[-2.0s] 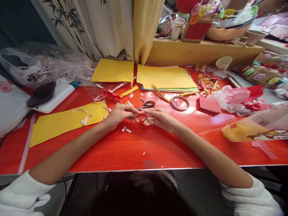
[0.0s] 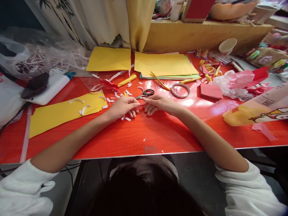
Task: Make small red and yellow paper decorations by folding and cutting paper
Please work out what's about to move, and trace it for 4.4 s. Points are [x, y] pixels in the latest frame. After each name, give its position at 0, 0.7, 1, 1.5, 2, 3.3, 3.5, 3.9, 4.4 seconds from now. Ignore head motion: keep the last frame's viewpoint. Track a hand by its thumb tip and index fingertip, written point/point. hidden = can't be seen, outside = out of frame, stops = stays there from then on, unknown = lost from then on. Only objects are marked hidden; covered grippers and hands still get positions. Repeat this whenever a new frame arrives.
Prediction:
small folded red paper strip: [142, 106] [141, 106] [142, 105] [143, 106] [142, 103] [141, 98] [140, 97] [142, 99] [141, 103]
left hand: [142, 105]/[139, 108] [140, 104]/[139, 107] [142, 104]/[139, 108] [144, 106]/[141, 108] [144, 107]/[142, 107] [138, 102]/[138, 104] [141, 105]/[140, 105] [141, 101]/[140, 99] [137, 103]/[140, 105]
right hand: [143, 101]/[145, 108] [143, 100]/[147, 106] [142, 98]/[145, 102] [141, 99]/[142, 102] [142, 95]/[143, 100] [142, 102]/[142, 101] [140, 99]/[142, 100] [142, 98]/[144, 102] [142, 100]/[143, 103]

